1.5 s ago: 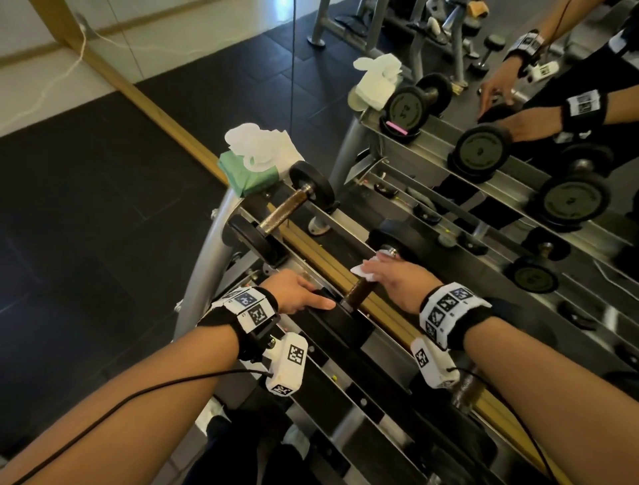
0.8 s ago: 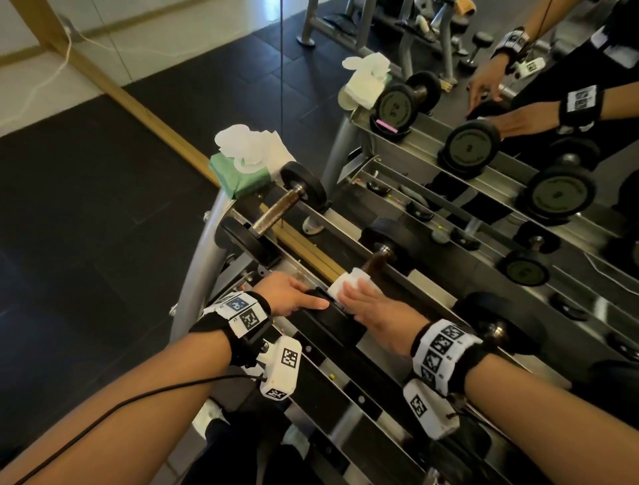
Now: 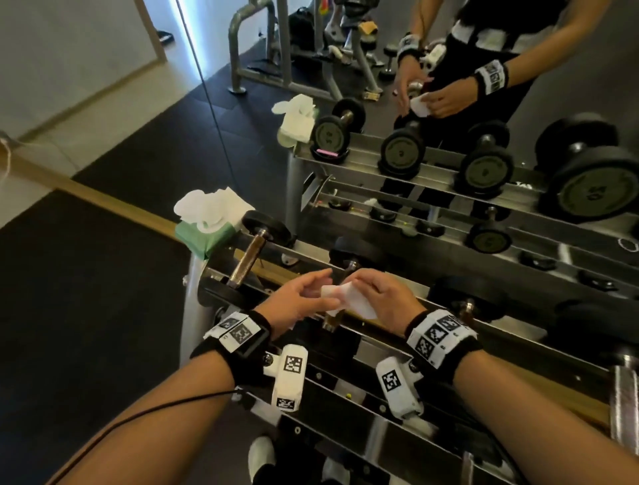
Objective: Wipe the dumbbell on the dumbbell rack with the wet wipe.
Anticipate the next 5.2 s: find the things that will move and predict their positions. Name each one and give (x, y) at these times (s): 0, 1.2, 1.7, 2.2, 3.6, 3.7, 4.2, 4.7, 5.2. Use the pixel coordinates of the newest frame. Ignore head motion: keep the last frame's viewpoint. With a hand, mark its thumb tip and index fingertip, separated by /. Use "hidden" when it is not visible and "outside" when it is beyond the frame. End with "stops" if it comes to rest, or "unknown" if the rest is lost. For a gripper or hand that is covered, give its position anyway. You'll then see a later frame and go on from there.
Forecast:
white wet wipe: (349, 298) (325, 285) (348, 284) (350, 301) (358, 283) (354, 295) (341, 314) (364, 294) (345, 308)
left hand: (337, 305)/(332, 274) (328, 285)/(336, 280) (346, 278)/(351, 278) (333, 301)/(361, 303) (340, 297)/(363, 302) (337, 311)/(356, 316) (325, 308)/(357, 312) (346, 294)/(373, 291) (324, 308)/(349, 308)
right hand: (353, 282)/(341, 288) (331, 362)/(343, 338) (340, 356)/(344, 337) (340, 358)/(344, 337) (342, 358)/(350, 341) (342, 357)/(350, 341) (340, 357)/(349, 340) (342, 358)/(351, 340) (341, 356)/(343, 333)

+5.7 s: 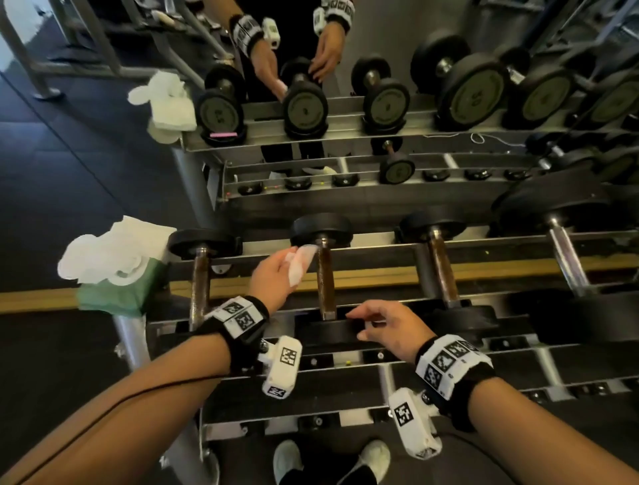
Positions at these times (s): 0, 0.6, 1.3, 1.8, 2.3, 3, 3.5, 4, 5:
white wet wipe: (301, 263) (300, 288) (306, 288) (311, 304) (312, 289) (313, 297) (323, 263) (323, 299) (326, 291)
left hand: (290, 259)/(298, 248) (294, 290)/(307, 277) (301, 292)/(316, 277) (308, 307)/(320, 284) (317, 291)/(330, 286) (313, 299)/(328, 284) (310, 276)/(328, 250) (302, 319)/(331, 295) (308, 313)/(319, 290)

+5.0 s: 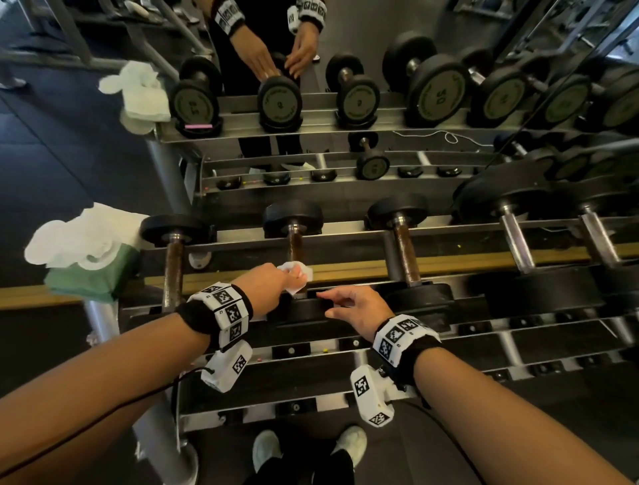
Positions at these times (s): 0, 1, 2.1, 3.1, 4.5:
white wet wipe: (297, 274) (372, 244) (393, 251) (403, 264) (387, 249)
left hand: (279, 294)/(290, 273) (368, 247)/(369, 240) (386, 256)/(397, 235) (409, 266)/(418, 255) (391, 245)/(394, 234)
right hand: (327, 315)/(316, 295) (417, 293)/(428, 252) (426, 298)/(430, 286) (431, 298)/(428, 285) (433, 298)/(430, 284)

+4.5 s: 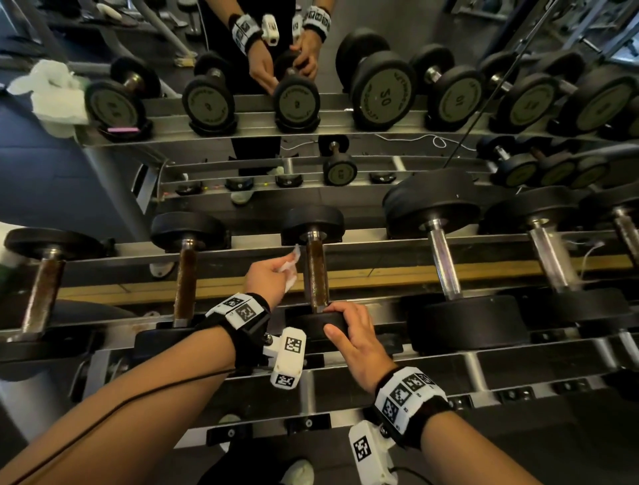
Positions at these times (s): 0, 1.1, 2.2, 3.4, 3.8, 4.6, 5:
white wet wipe: (291, 268) (303, 294) (303, 264) (320, 254) (321, 252) (326, 266) (326, 265)
left hand: (295, 264)/(301, 252) (306, 293)/(313, 272) (302, 269)/(309, 245) (305, 272)/(319, 245) (308, 275)/(328, 251) (300, 293)/(334, 282) (301, 286)/(336, 277)

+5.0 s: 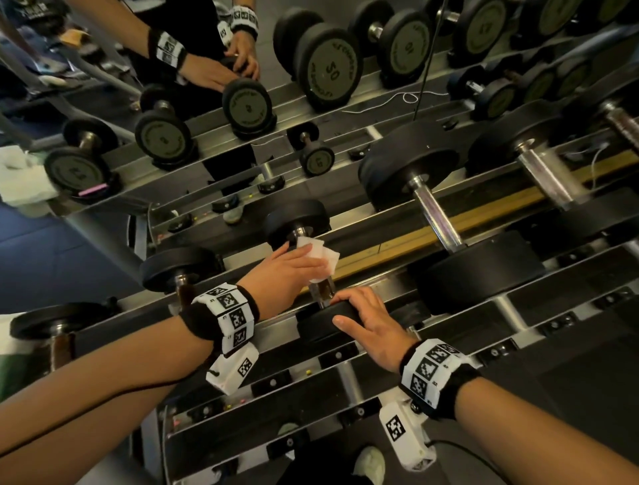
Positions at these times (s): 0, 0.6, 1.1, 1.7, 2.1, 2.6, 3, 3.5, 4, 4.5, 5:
white wet wipe: (318, 258) (326, 271) (322, 285) (321, 259) (297, 291) (293, 278) (299, 296) (296, 295) (289, 258) (295, 287) (306, 269)
left hand: (301, 287)/(332, 266) (303, 294)/(338, 283) (306, 295)/(337, 283) (308, 292)/(338, 278) (287, 311)/(312, 299) (272, 255)/(288, 256) (297, 306)/(293, 268) (279, 283)/(285, 280) (289, 251)/(296, 247) (291, 283)/(300, 277) (304, 285)/(316, 270)
right hand: (334, 322)/(330, 305) (335, 321)/(331, 304) (336, 323)/(338, 301) (336, 322)/(344, 297) (337, 323)/(342, 299) (328, 306)/(334, 281) (290, 296)/(295, 278) (313, 285)/(314, 281) (342, 330)/(333, 301) stops

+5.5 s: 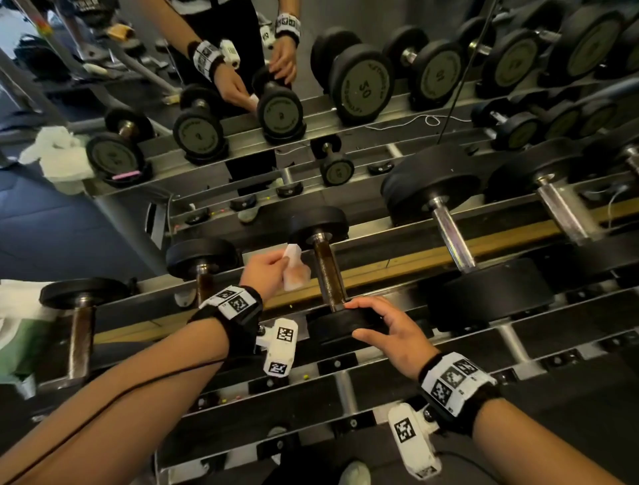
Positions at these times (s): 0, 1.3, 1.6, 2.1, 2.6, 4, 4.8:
white wet wipe: (295, 268) (309, 270) (337, 258) (338, 282) (348, 262) (332, 247) (334, 301)
left hand: (287, 262)/(299, 255) (297, 267)/(308, 259) (321, 272)/(344, 255) (326, 295)/(347, 288) (331, 266)/(357, 255) (333, 281)/(352, 277) (328, 295)/(339, 298)
right hand: (353, 336)/(346, 308) (355, 336)/(348, 308) (355, 334)/(349, 305) (356, 335)/(353, 303) (359, 334)/(359, 303) (362, 333)/(359, 303) (389, 323)/(369, 301)

